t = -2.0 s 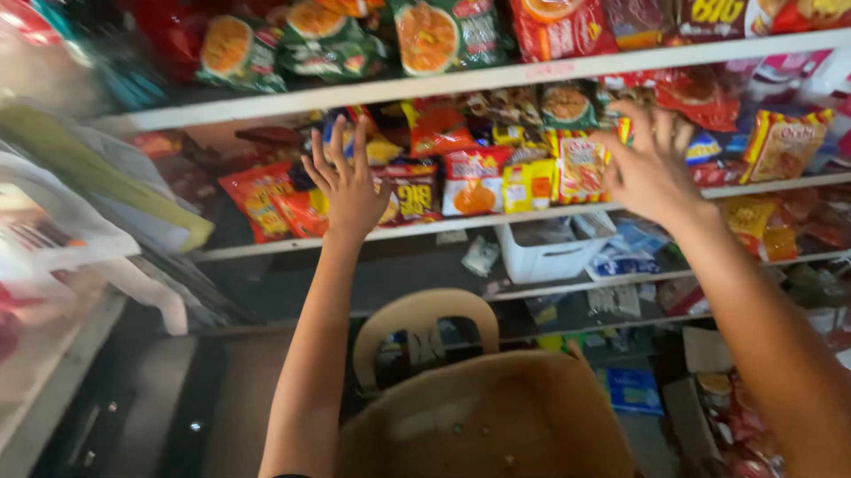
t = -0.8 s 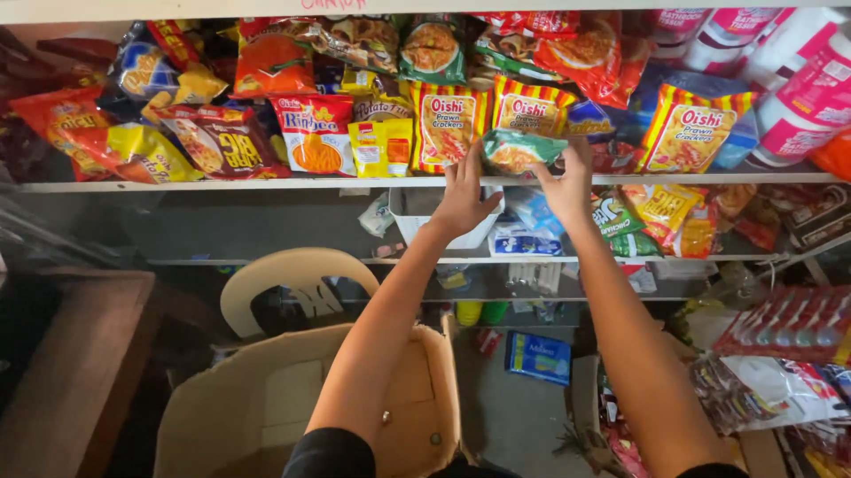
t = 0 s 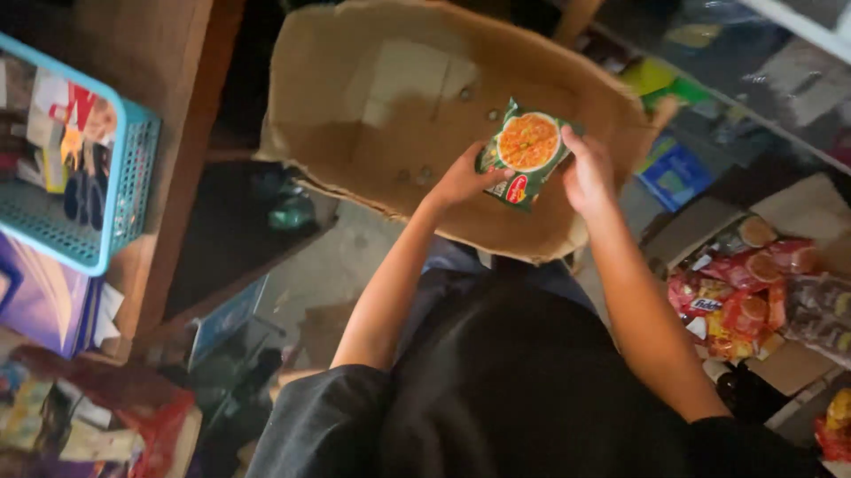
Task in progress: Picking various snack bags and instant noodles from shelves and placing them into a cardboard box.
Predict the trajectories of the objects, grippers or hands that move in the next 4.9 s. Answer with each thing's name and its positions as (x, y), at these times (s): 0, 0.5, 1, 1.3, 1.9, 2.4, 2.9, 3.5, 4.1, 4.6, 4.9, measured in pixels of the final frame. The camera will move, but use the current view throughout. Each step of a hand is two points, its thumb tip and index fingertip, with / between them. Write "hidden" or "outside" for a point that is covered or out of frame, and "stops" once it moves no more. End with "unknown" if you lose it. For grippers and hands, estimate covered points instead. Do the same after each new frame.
green instant noodle pack: (525, 153) (438, 137) (418, 86) (375, 69) stops
striped Oishi prawn crackers bag: hidden hidden hidden hidden hidden hidden outside (525, 41) (397, 104) (348, 68) (348, 68)
left hand: (512, 173)/(495, 145) (452, 181)/(443, 177) (438, 190)/(429, 165) (431, 184)/(428, 177) (500, 91)/(508, 68) outside outside (513, 62)/(499, 57) (430, 143)/(421, 127) (412, 152)/(405, 124) (413, 138)/(401, 107)
right hand: (568, 131)/(566, 131) (470, 174)/(470, 177) (461, 135)/(478, 114) (476, 166)/(484, 153) (522, 87)/(523, 67) outside outside (607, 65)/(615, 36) (461, 142)/(463, 124) (445, 141)/(457, 117) (432, 133)/(433, 106)

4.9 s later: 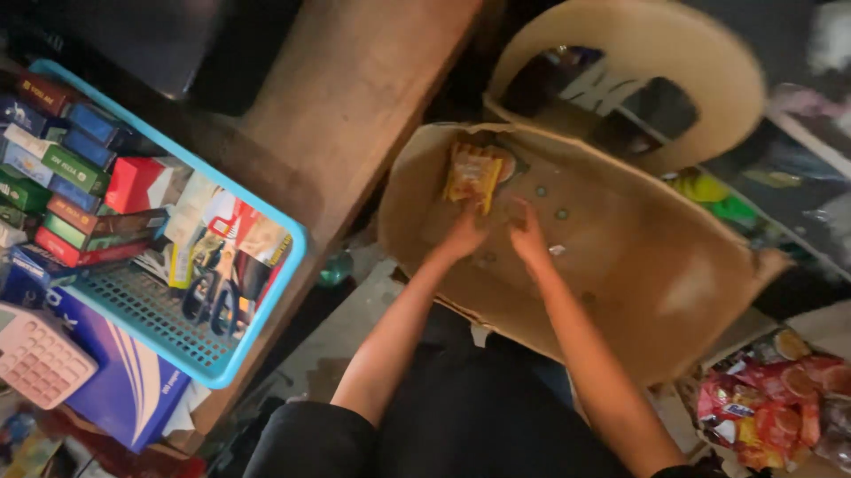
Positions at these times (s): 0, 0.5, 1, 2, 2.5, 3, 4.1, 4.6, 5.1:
striped Oishi prawn crackers bag: outside outside outside outside (562, 247) (515, 142) stops
left hand: (490, 225)/(481, 191) (731, 219)/(756, 174) outside (811, 300)/(821, 230) (557, 259)/(550, 243) (488, 223)/(465, 194) outside outside outside
right hand: (511, 224)/(516, 197) (729, 213)/(758, 189) outside outside (588, 234)/(577, 221) (525, 169)/(539, 167) outside outside outside

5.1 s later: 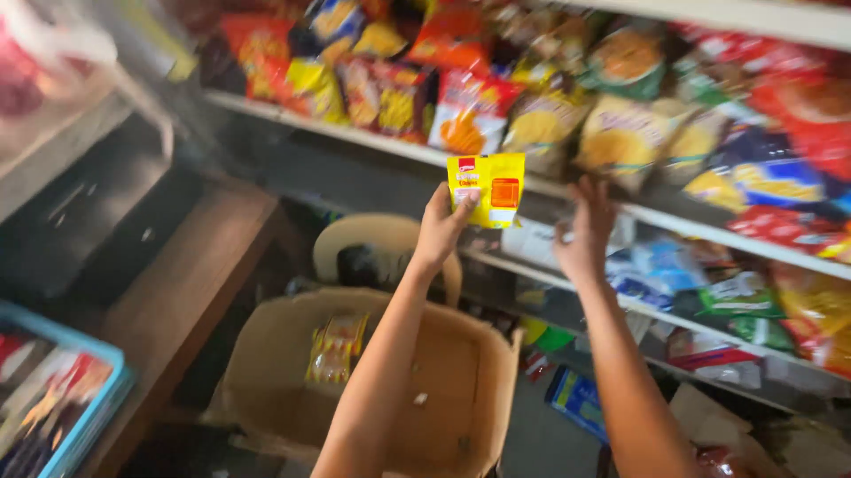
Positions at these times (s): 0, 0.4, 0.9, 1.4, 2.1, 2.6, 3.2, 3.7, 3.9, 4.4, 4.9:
small yellow snack packet: (485, 190) (432, 329) (402, 333) hidden hidden hidden hidden hidden hidden hidden hidden
red and white Rinbee snack bag: (471, 113) (471, 113) (471, 113) (471, 113) (471, 113) (478, 95) (419, 253) (417, 305) (427, 296) (387, 334) (387, 334)
left hand: (476, 193)/(474, 190) (424, 329)/(426, 326) (384, 365)/(378, 351) (369, 378)/(363, 359) (484, 201)/(470, 159) (487, 123)/(433, 85) (439, 265)/(409, 251) (438, 348)/(416, 327) (431, 351)/(424, 334) (412, 357)/(412, 344) (405, 196)/(402, 172)
right hand: (559, 226)/(572, 187) (454, 345)/(462, 322) (414, 342)/(428, 329) (391, 368)/(387, 349) (504, 197)/(503, 174) (510, 208)/(527, 151) (479, 254)/(482, 236) (453, 337)/(462, 331) (463, 329)/(479, 316) (450, 342)/(454, 323) (415, 186)/(406, 167)

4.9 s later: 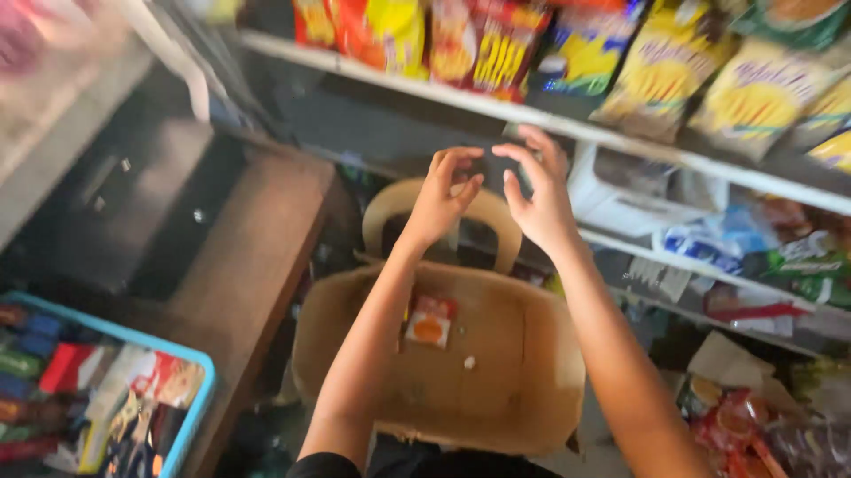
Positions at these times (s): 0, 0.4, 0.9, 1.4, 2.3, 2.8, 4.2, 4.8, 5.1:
dark red Xtra Big noodle pack: (485, 42) (491, 60) (467, 239) (443, 367) (440, 326) stops
red and yellow snack bag: (379, 32) (379, 32) (379, 32) (379, 32) (379, 32) (379, 32) (433, 310) (406, 281) (401, 319)
left hand: (481, 181)/(479, 153) (488, 158)/(483, 127) (459, 253)/(465, 235) (425, 367)/(438, 362) (428, 364)/(431, 357) (391, 257)/(400, 251) (417, 341)/(402, 328) (413, 349)/(398, 332) (419, 325)/(408, 306)
right hand: (505, 173)/(499, 151) (511, 103)/(528, 60) (504, 239)/(496, 213) (456, 366)/(476, 338) (440, 352)/(439, 335) (403, 250)/(380, 191) (467, 335)/(474, 326) (429, 312)/(430, 297) (437, 321)/(432, 305)

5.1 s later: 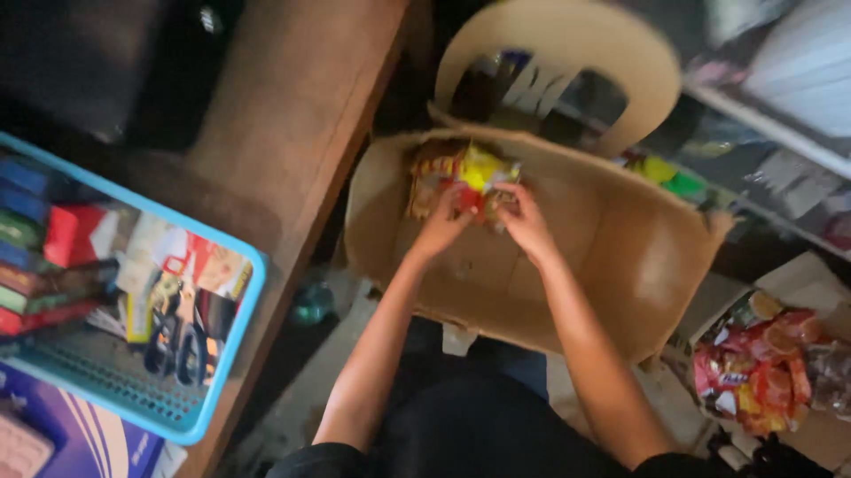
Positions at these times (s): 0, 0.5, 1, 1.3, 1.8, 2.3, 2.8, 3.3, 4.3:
blue Piattos chip bag: hidden outside outside (575, 155) (521, 230) (563, 231) stops
yellow Potato Fries bag: outside outside outside hidden hidden hidden hidden outside (577, 237)
left hand: (475, 210)/(464, 182) (727, 3)/outside (598, 32)/outside (516, 137)/(518, 103) (478, 253)/(470, 232) (466, 262)/(469, 252) (541, 226)/(545, 207) outside (535, 247)/(536, 238)
right hand: (498, 210)/(495, 188) outside outside (652, 145)/(646, 122) (525, 237)/(538, 229) (544, 257)/(550, 253) (592, 219)/(604, 192) (840, 94)/outside (552, 236)/(583, 204)

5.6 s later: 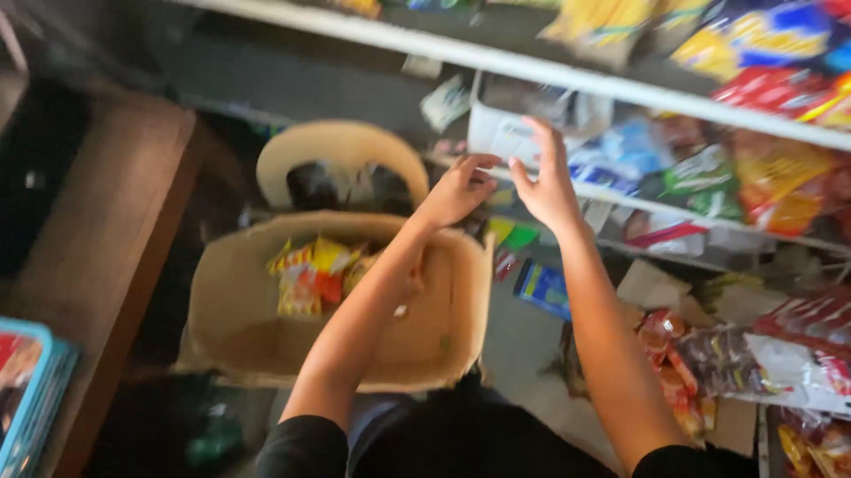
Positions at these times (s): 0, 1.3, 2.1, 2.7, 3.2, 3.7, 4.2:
cream Potato Fries bag: (605, 24) (438, 213) (390, 241) (384, 255) (384, 255) hidden hidden
left hand: (493, 186)/(496, 161) (430, 227)/(430, 222) (393, 309)/(383, 285) (410, 232)/(402, 211) (464, 72)/outside (496, 100)/(489, 20) (494, 35)/outside
right hand: (514, 162)/(529, 120) (529, 162)/(537, 136) (403, 268)/(414, 246) (413, 225)/(404, 200) (550, 48)/outside (560, 53)/outside (536, 46)/outside

